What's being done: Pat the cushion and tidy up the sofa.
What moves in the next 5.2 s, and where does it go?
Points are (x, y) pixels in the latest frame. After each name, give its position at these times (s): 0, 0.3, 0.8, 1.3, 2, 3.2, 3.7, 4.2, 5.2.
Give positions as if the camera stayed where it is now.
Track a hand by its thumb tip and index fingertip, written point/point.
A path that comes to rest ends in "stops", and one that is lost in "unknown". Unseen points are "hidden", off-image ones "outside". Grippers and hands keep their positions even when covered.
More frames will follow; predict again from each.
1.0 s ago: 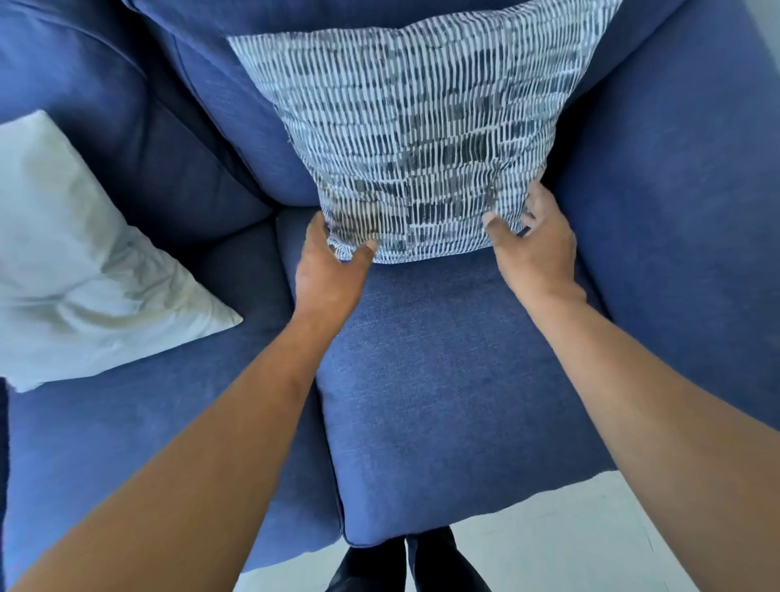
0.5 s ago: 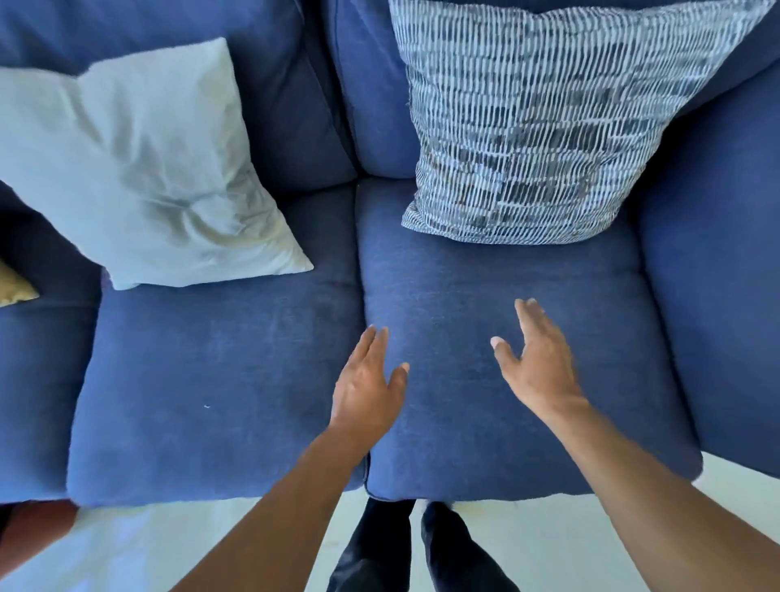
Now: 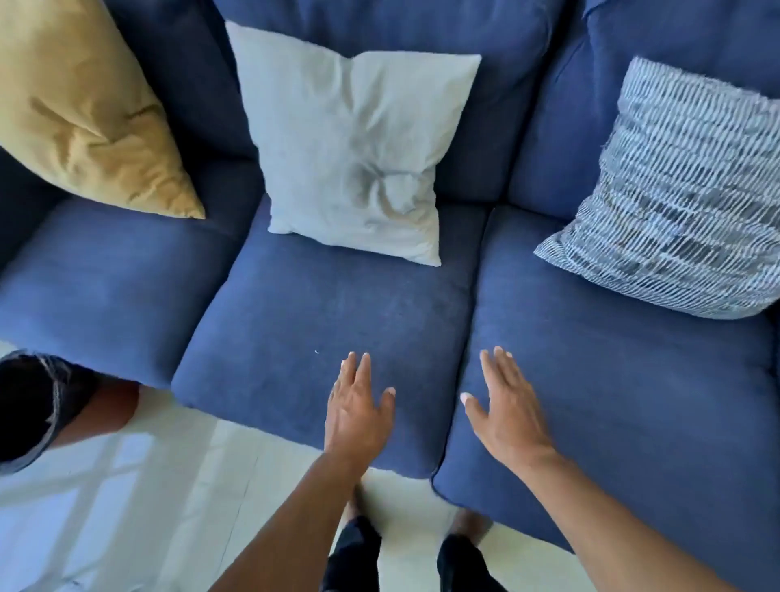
left hand: (389, 385)/(361, 351) (296, 385)/(275, 358) (313, 357)/(309, 338) (319, 357)/(315, 355) (249, 355)/(258, 357) outside outside outside outside
right hand: (467, 392)/(488, 350) (359, 377)/(378, 334) (331, 372)/(361, 330) (332, 372)/(362, 331) (326, 369)/(352, 326) outside outside unknown

